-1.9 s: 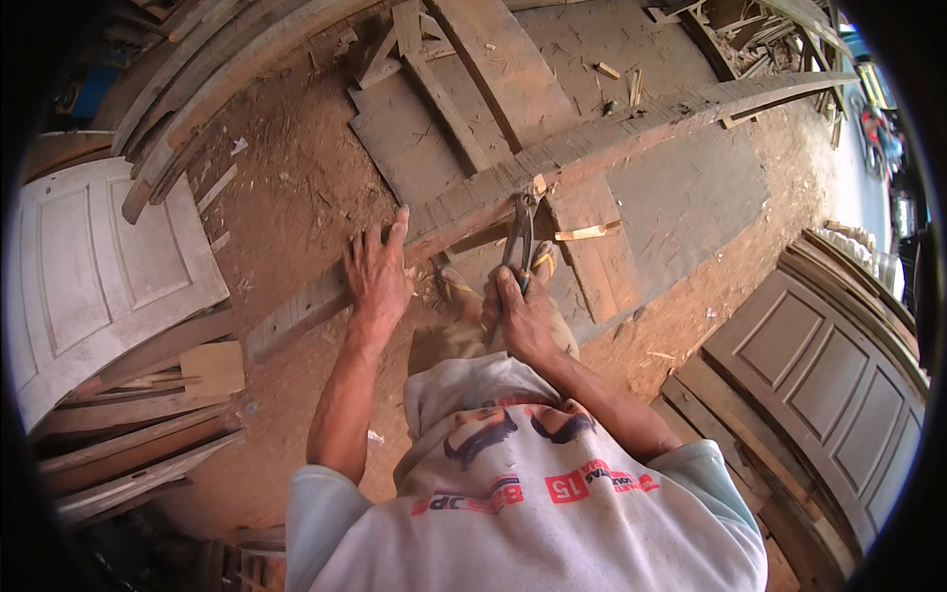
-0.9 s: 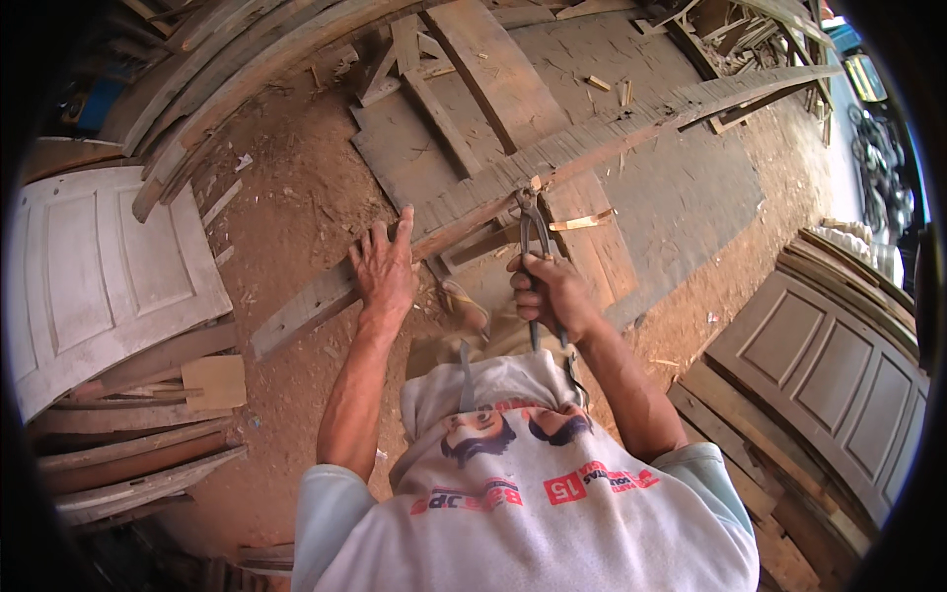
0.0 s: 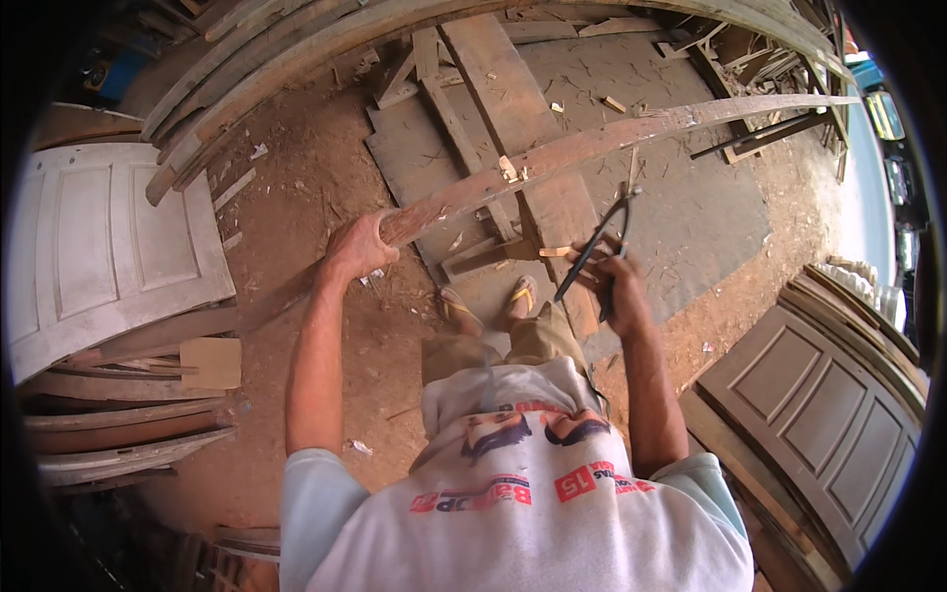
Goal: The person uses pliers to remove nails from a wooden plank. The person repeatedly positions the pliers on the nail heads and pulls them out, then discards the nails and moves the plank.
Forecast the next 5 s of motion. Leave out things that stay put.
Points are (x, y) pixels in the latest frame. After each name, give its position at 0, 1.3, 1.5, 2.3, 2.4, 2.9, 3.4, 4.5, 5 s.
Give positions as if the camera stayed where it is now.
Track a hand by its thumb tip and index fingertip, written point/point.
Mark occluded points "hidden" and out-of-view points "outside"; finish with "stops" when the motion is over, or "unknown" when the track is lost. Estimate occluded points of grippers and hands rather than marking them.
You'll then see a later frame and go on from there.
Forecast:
long weathered wooden plank: (525, 167) (543, 192) (541, 193) (548, 183) (549, 183) (546, 182) (542, 176) (547, 193) (542, 196)
metal pincer pliers: (601, 241) (553, 274) (530, 294) (568, 230) (563, 229) (540, 224) (585, 253) (557, 277) (560, 267)
left hand: (391, 253)/(395, 213) (407, 282)/(403, 226) (403, 278)/(400, 227) (398, 278)/(396, 223) (400, 277)/(398, 222) (399, 276)/(397, 221) (394, 262)/(395, 218) (398, 285)/(396, 226) (400, 279)/(401, 229)
right hand: (601, 260)/(596, 233) (555, 309)/(549, 283) (552, 324)/(541, 302) (551, 250)/(560, 229) (544, 231)/(553, 216) (533, 220)/(541, 214) (577, 274)/(595, 237) (562, 298)/(561, 272) (570, 295)/(566, 263)

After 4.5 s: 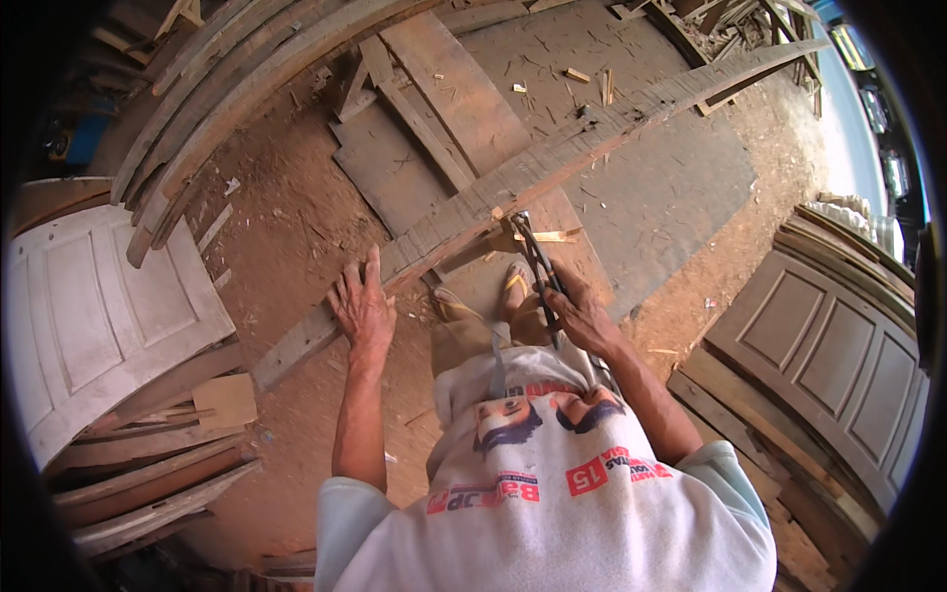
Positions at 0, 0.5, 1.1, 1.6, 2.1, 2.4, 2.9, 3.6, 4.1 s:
long weathered wooden plank: (518, 184) (510, 188) (515, 187) (519, 181) (496, 163) (488, 163) (509, 152) (506, 153) (515, 149)
metal pincer pliers: (540, 269) (541, 259) (547, 249) (593, 199) (622, 265) (613, 279) (621, 300) (586, 309) (580, 310)
small pale wood chip: (497, 213) (497, 213) (497, 213) (497, 213) (497, 213) (497, 213) (468, 165) (452, 109) (444, 80)
left hand: (386, 301)/(372, 245) (387, 295)/(378, 248) (392, 301)/(377, 249) (384, 302)/(371, 249) (378, 288)/(365, 248) (377, 280)/(351, 232) (473, 183)/(461, 155) (463, 181)/(456, 154) (449, 173)/(442, 165)
right hand: (548, 290)/(543, 263) (555, 286)/(547, 254) (562, 279)/(560, 263) (623, 197)/(600, 183) (626, 281)/(625, 279) (617, 294)/(617, 294) (615, 318)/(615, 313) (580, 335)/(598, 311) (580, 338)/(593, 312)

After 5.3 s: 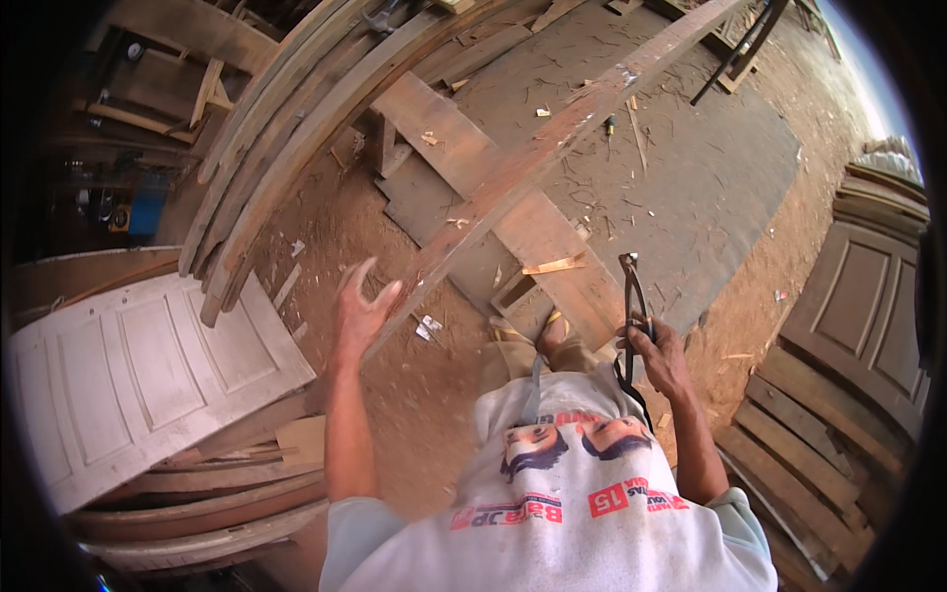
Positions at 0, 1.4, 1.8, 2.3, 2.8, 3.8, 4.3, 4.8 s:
long weathered wooden plank: (503, 188) (498, 198) (503, 190) (503, 190) (509, 188) (528, 207) (529, 214) (530, 219)
metal pincer pliers: (636, 311) (608, 309) (610, 305) (609, 303) (609, 310) (530, 309) (539, 308) (538, 308)
left hand: (400, 288)/(373, 256) (468, 261)/(461, 229) (456, 228)/(453, 218) (453, 227)/(452, 216) (418, 316)/(383, 255) (409, 355)/(391, 313) (416, 358)/(394, 315) (417, 358)/(394, 317)
right hand: (631, 328)/(628, 318) (605, 331)/(606, 328) (608, 321)/(604, 325) (607, 317)/(604, 323) (616, 337)/(601, 319) (546, 338)/(529, 321) (550, 311)/(531, 306) (541, 312)/(520, 316)

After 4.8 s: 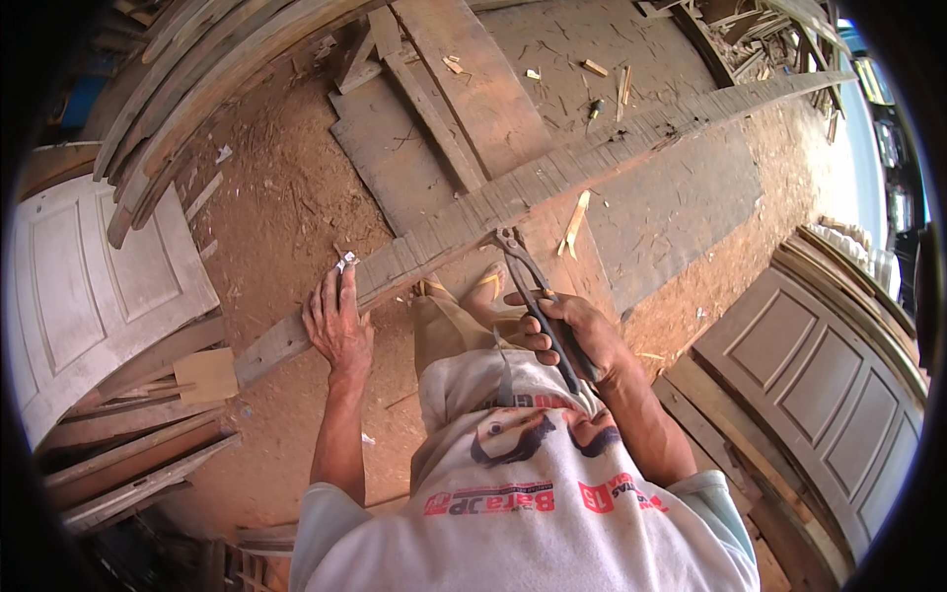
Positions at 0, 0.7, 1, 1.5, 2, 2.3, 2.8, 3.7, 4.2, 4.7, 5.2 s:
long weathered wooden plank: (527, 188) (527, 187) (526, 189) (526, 192) (527, 192) (527, 186) (528, 188) (519, 173) (510, 142) (507, 160) (540, 171)
metal pincer pliers: (537, 296) (529, 298) (530, 297) (538, 291) (513, 298) (531, 296) (539, 299) (470, 288) (557, 285) (473, 321) (466, 319)
left hand: (360, 314)/(346, 265) (362, 313)/(346, 265) (363, 315)/(345, 265) (361, 317)/(346, 267) (360, 316)/(343, 268) (359, 315)/(344, 267) (362, 313)/(345, 267) (349, 311)/(336, 258) (342, 282)/(333, 231) (299, 333)/(293, 280) (307, 339)/(296, 288)
right hand: (544, 303)/(510, 298) (538, 315)/(513, 301) (551, 313)/(516, 299) (558, 294)/(521, 297) (513, 311)/(496, 321) (541, 296)/(518, 308) (545, 290)/(518, 309) (462, 296)/(446, 310) (545, 294)/(531, 281) (470, 338)/(470, 308) (466, 344)/(465, 311)

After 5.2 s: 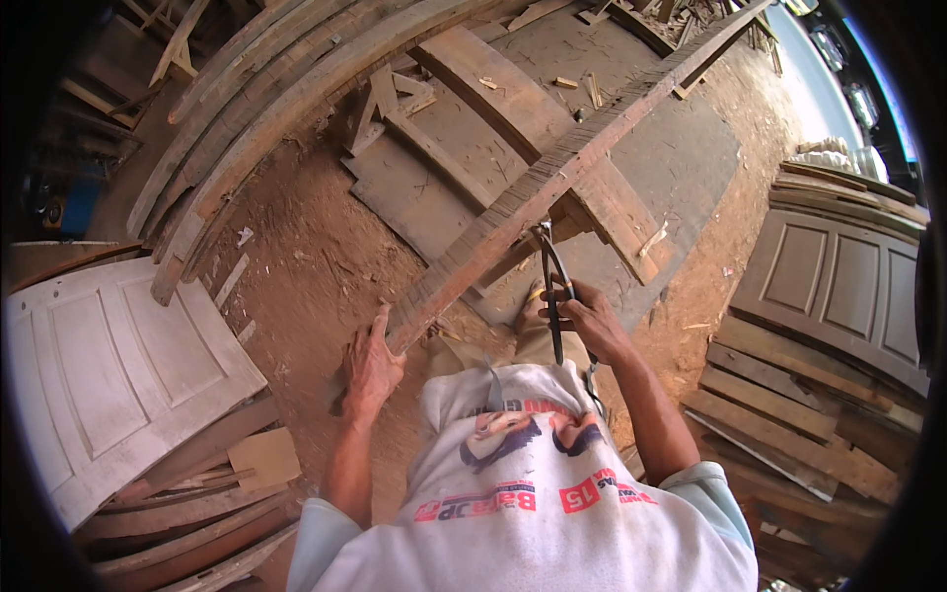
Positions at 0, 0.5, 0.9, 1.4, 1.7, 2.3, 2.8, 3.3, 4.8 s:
long weathered wooden plank: (574, 152) (584, 158) (579, 158) (571, 142) (565, 148) (561, 171) (564, 169) (555, 173) (586, 117)
metal pincer pliers: (556, 286) (569, 277) (558, 290) (620, 253) (546, 290) (527, 324) (535, 324) (506, 328) (468, 285)
left hand: (399, 356)/(382, 305) (408, 368)/(386, 313) (407, 368)/(387, 313) (392, 345)/(391, 313) (395, 345)/(389, 309) (410, 361)/(390, 309) (409, 361)/(389, 309) (404, 355)/(388, 305) (393, 281)/(391, 272)
right hand: (564, 305)/(551, 282) (579, 298)/(579, 296) (550, 305)/(548, 311) (620, 260)/(610, 238) (555, 303)/(540, 284) (545, 343)/(528, 330) (541, 329)/(518, 330) (498, 339)/(498, 343) (471, 313)/(472, 320)

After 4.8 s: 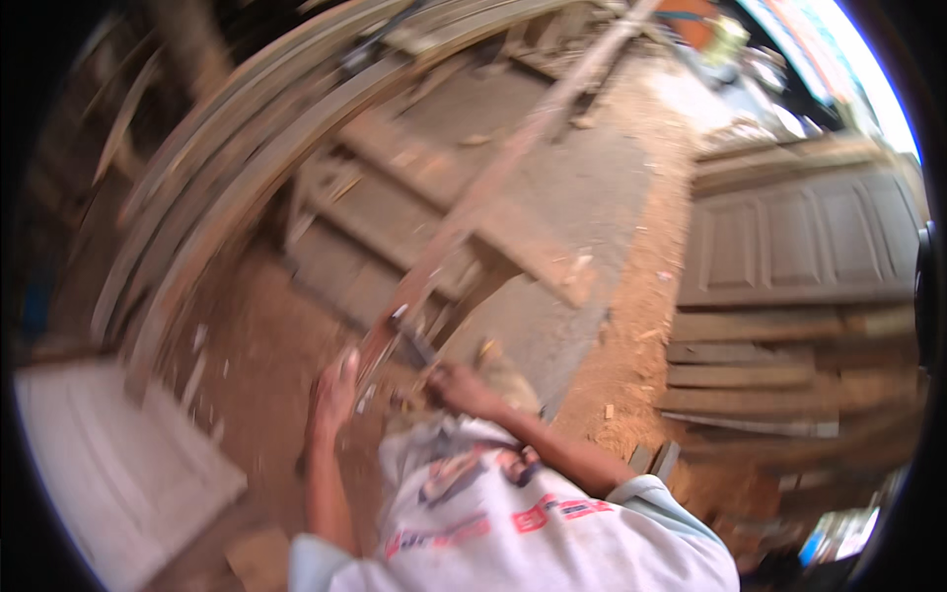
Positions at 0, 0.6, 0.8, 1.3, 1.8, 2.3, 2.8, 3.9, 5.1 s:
long weathered wooden plank: (496, 175) (445, 248) (440, 250) (456, 231) (480, 204) (471, 220) (444, 258) (450, 260) (445, 266)
metal pincer pliers: (419, 348) (413, 376) (408, 384) (427, 354) (453, 316) (428, 356) (435, 428) (416, 448) (434, 399)
left hand: (351, 355)/(347, 348) (314, 417)/(305, 417) (320, 426)/(318, 429) (346, 456)/(321, 435) (340, 455)/(319, 438) (334, 450)/(316, 433) (351, 455)/(317, 425) stops
right hand: (426, 372)/(429, 379) (412, 385)/(420, 398) (408, 390)/(414, 402) (422, 366)/(426, 382) (449, 334)/(442, 357) (440, 382)/(428, 376) (460, 446)/(449, 442) (435, 462)/(428, 463) (459, 395)/(469, 392)

